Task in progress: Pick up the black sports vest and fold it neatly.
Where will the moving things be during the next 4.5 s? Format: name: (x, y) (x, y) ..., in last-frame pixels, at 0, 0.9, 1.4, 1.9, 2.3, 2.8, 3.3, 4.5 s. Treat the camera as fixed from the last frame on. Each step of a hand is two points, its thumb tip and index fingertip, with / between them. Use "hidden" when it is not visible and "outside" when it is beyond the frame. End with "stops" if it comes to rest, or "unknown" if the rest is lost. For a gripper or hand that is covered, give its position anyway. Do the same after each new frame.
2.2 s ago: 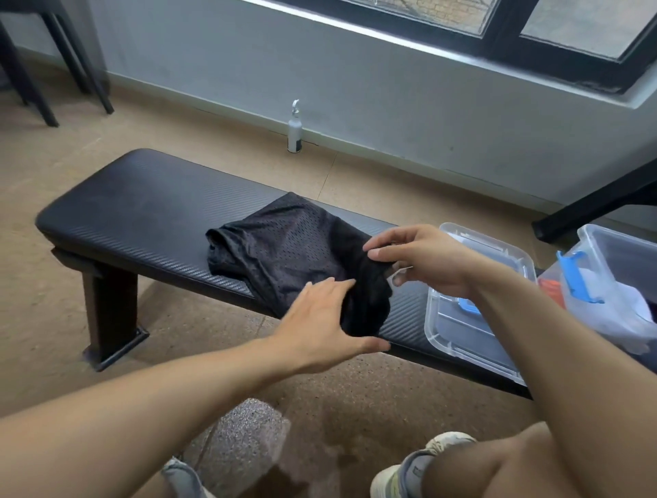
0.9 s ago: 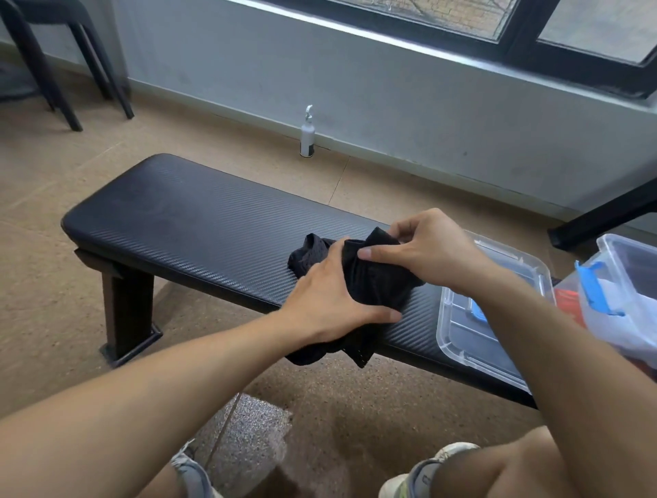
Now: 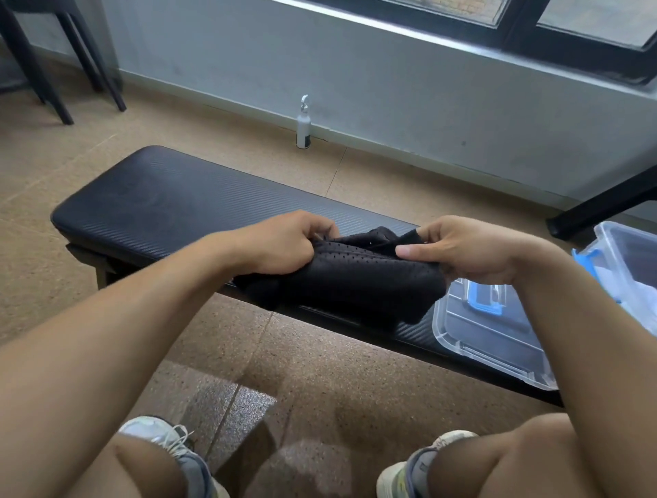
black sports vest: (349, 275) (348, 262) (337, 305) (334, 305) (354, 280) (365, 279) (369, 280) (321, 273)
left hand: (311, 250)/(334, 259) (288, 229)/(296, 221) (296, 262)/(308, 245) (309, 267)/(305, 235) (310, 248)/(299, 229) (353, 280)/(353, 235) (369, 294)/(368, 251) (301, 235)/(291, 227)
right hand: (398, 253)/(390, 268) (411, 224)/(401, 224) (394, 300)/(404, 301) (389, 302)/(412, 295) (402, 251)/(409, 244) (393, 247)/(408, 229) (392, 244)/(403, 217) (330, 239)/(329, 210)

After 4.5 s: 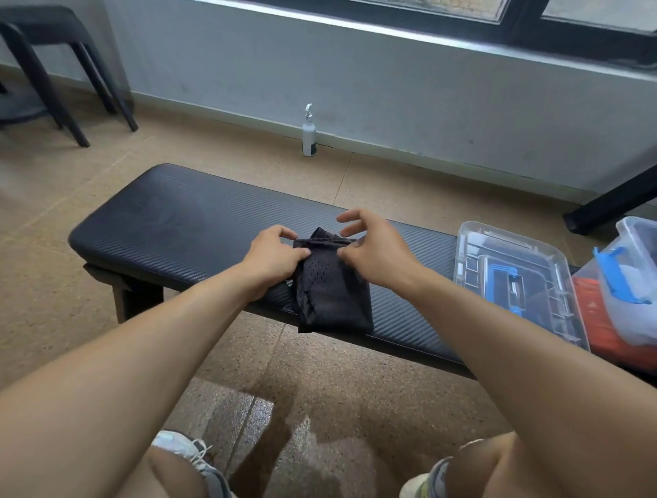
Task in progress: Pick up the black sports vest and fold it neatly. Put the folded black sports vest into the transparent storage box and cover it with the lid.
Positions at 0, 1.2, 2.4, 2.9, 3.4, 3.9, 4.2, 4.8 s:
black sports vest: (332, 283) (357, 295) (373, 305) (372, 313) (469, 282) outside outside outside
left hand: (310, 246)/(299, 237) (355, 285)/(357, 260) (351, 279)/(350, 265) (351, 271)/(344, 260) (406, 220)/(399, 197) outside/(656, 197) outside outside
right hand: (339, 249)/(336, 220) (363, 288)/(360, 216) (372, 296)/(366, 255) (363, 303)/(357, 288) (440, 259)/(430, 234) outside outside outside

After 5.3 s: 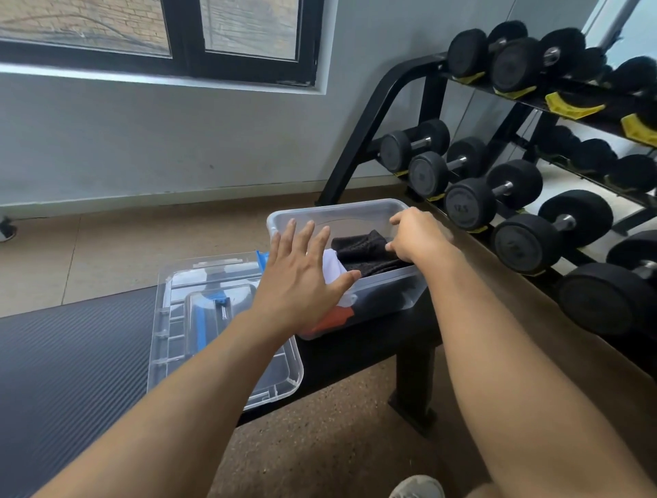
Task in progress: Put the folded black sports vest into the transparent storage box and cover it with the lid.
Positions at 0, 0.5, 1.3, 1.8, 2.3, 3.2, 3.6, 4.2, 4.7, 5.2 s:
black sports vest: (364, 252) (353, 276) (353, 276) (353, 276) (353, 276) (353, 276) (376, 286) (300, 302) (304, 297) (304, 297)
clear lid with blue handle: (220, 329) (220, 329) (223, 332) (185, 295) (212, 241) (344, 244) (357, 239) (280, 234) stops
transparent storage box with blue latches: (357, 267) (357, 267) (357, 267) (357, 267) (357, 267) (357, 267) (359, 279) (284, 276) stops
left hand: (356, 264)/(326, 219) (358, 272)/(322, 212) (195, 336)/(171, 302) (21, 225)/(81, 233) (96, 248)/(69, 254) (279, 254)/(257, 233) (309, 261)/(273, 234) (199, 252)/(182, 226) (204, 257)/(152, 222) (204, 258)/(152, 218)
right hand: (392, 248)/(398, 220) (386, 253)/(390, 230) (186, 435)/(180, 397) (188, 327)/(175, 321) (299, 195)/(304, 189) (434, 230)/(438, 220) (434, 241)/(449, 229) (363, 240)/(376, 231) (359, 238)/(386, 241) (358, 241)/(367, 244)

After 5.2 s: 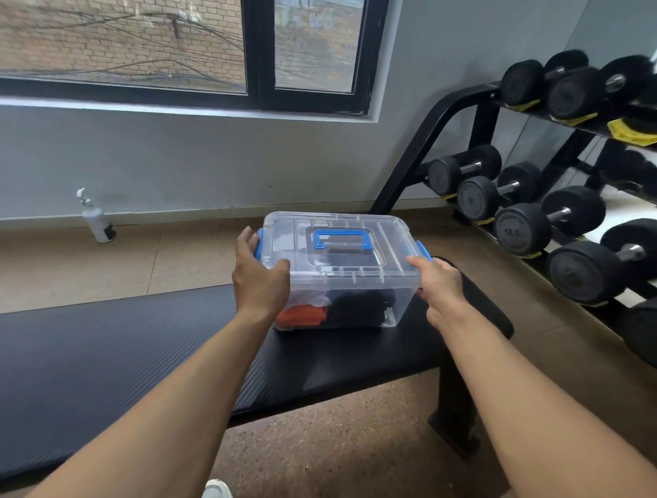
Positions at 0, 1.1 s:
left hand: (283, 260)/(246, 226) (308, 258)/(267, 234)
right hand: (410, 255)/(418, 258) (420, 252)/(431, 239)

